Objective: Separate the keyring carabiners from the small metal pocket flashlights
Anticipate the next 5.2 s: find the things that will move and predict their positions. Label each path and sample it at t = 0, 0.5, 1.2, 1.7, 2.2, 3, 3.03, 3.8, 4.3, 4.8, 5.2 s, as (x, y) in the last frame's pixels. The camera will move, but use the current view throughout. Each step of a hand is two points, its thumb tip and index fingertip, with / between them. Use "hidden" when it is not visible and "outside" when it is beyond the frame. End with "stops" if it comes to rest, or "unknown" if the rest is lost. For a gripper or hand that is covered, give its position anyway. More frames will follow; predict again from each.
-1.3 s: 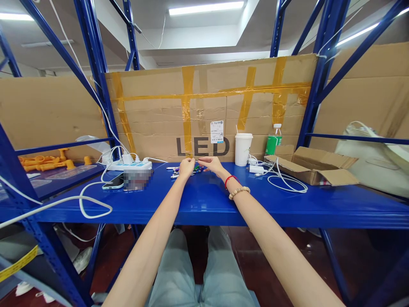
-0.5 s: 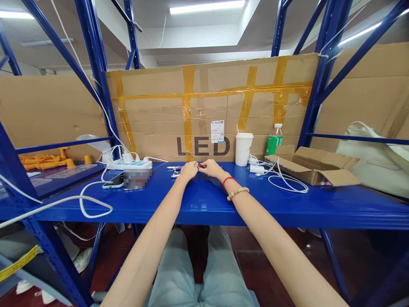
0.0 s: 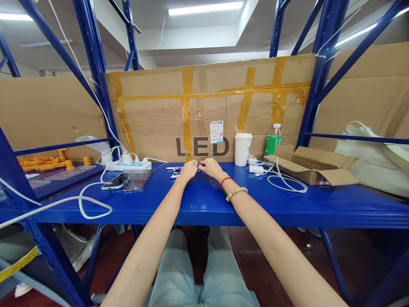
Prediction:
small metal keyring carabiner: hidden hidden hidden hidden hidden hidden hidden (201, 162) (201, 162) (206, 161) (211, 169)
left hand: (196, 162)/(198, 168) (195, 158)/(197, 164) (195, 160)/(197, 166) (195, 159)/(197, 164) (199, 157)/(202, 162) (199, 162)/(199, 164) (199, 162)/(199, 163) (202, 166)/(199, 164) (202, 165)/(202, 170) (206, 164)/(206, 170) (200, 163)/(199, 166)
right hand: (199, 165)/(202, 170) (199, 161)/(196, 166) (198, 164)/(199, 169) (199, 161)/(198, 165) (202, 155)/(197, 156) (215, 161)/(213, 158) (216, 162)/(214, 160) (200, 160)/(200, 164) (201, 160)/(199, 162) (205, 159)/(204, 161) (210, 171)/(209, 169)

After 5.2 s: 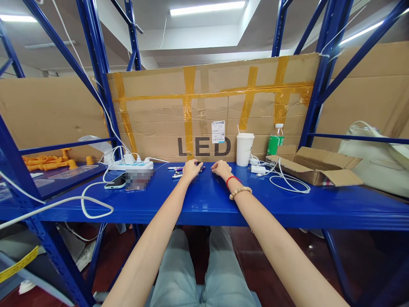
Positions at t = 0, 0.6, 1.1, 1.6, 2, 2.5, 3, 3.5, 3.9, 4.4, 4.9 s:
black pocket flashlight: (198, 163) (211, 159) (220, 167) hidden hidden hidden hidden hidden hidden hidden hidden
silver pocket flashlight: hidden hidden hidden hidden hidden hidden (178, 173) (178, 173) (196, 173) (199, 164) (201, 161)
left hand: (202, 163)/(200, 166) (198, 159)/(198, 159) (196, 162)/(198, 161) (194, 170)/(193, 168) (193, 174)/(190, 171) (192, 174)/(193, 172) (193, 173)/(195, 170) (193, 176)/(191, 171) (198, 166)/(201, 162) (197, 161)/(201, 161) (201, 159)/(203, 166)
right hand: (212, 171)/(210, 169) (210, 162)/(209, 162) (222, 169)/(221, 168) (220, 161)/(219, 161) (207, 165)/(206, 164) (208, 164)/(207, 162) (205, 172)/(201, 172) (205, 172)/(201, 172) (200, 171)/(200, 168) (203, 159)/(200, 161) (204, 155)/(203, 158)

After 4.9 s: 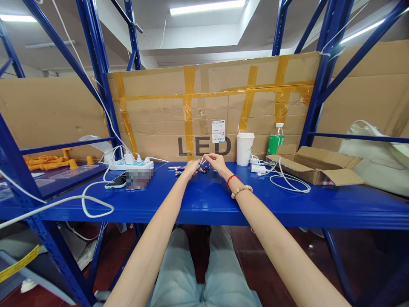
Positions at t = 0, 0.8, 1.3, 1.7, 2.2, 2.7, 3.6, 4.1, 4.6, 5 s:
silver pocket flashlight: (201, 160) (199, 166) (197, 164) (196, 165) (195, 169) (195, 170) (197, 159) (202, 158) (218, 160) (225, 159)
left hand: (201, 159)/(203, 166) (197, 161)/(200, 167) (196, 159)/(198, 166) (195, 159)/(195, 167) (194, 164)/(192, 169) (194, 163)/(191, 168) (190, 158)/(196, 166) (193, 164)/(194, 169) (191, 160)/(195, 164) (191, 160)/(195, 162)
right hand: (204, 155)/(203, 157) (197, 162)/(195, 162) (197, 165)/(195, 162) (197, 164)/(196, 163) (197, 174)/(194, 173) (197, 174)/(200, 177) (199, 160)/(196, 165) (200, 158)/(198, 163) (217, 161)/(215, 162) (227, 157)/(225, 158)

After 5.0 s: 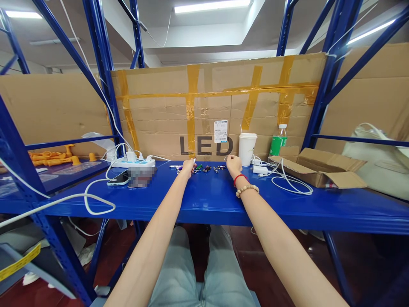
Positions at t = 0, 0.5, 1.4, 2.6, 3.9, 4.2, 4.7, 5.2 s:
pale pink pocket flashlight: (194, 160) (198, 162) (200, 162) (202, 161) (203, 157) (205, 159) (199, 159) (203, 162)
small metal keyring carabiner: hidden hidden hidden (208, 160) (206, 157) (209, 159) (214, 170) (215, 170)
left hand: (193, 159)/(197, 162) (201, 160)/(201, 162) (207, 163)/(204, 160) (206, 161)/(207, 158) (204, 158)/(207, 158) (205, 159)/(208, 162) (203, 157)/(205, 160) (205, 159)/(205, 159)

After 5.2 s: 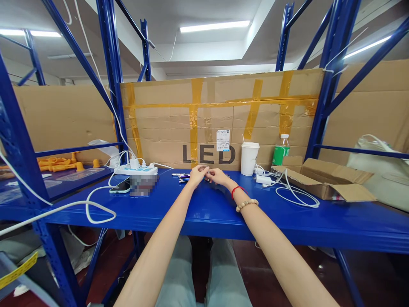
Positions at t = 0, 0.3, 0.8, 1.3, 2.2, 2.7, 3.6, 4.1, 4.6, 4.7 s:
pale pink pocket flashlight: (206, 171) (224, 170) (225, 175) hidden hidden hidden hidden hidden hidden hidden
purple pocket flashlight: hidden hidden hidden (182, 178) (204, 174) (204, 172) (202, 172) (208, 169) stops
left hand: (208, 168)/(208, 168) (202, 168)/(203, 166) (201, 171)/(204, 168) (195, 180)/(194, 176) (202, 172)/(203, 173) (201, 168)/(204, 172) (199, 167)/(204, 172) unknown
right hand: (204, 175)/(205, 178) (223, 171)/(221, 173) (224, 173)/(224, 172) (212, 177)/(210, 175) (204, 176)/(204, 176) (208, 166)/(204, 168) (202, 170)/(202, 176) (209, 166)/(207, 172) (203, 168)/(209, 179) (204, 167)/(210, 179)

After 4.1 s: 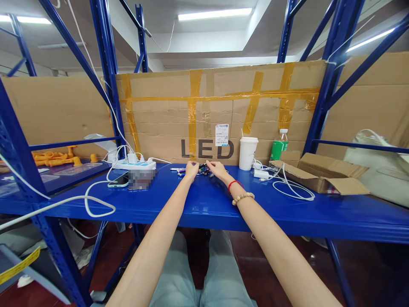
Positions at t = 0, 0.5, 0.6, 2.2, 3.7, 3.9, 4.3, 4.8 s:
right hand: (207, 160)/(205, 166) (201, 162)/(207, 174) (202, 162)/(209, 174) (200, 164)/(204, 175) (201, 166)/(205, 174) (201, 166)/(204, 174) (203, 162)/(208, 173) (205, 160)/(209, 171)

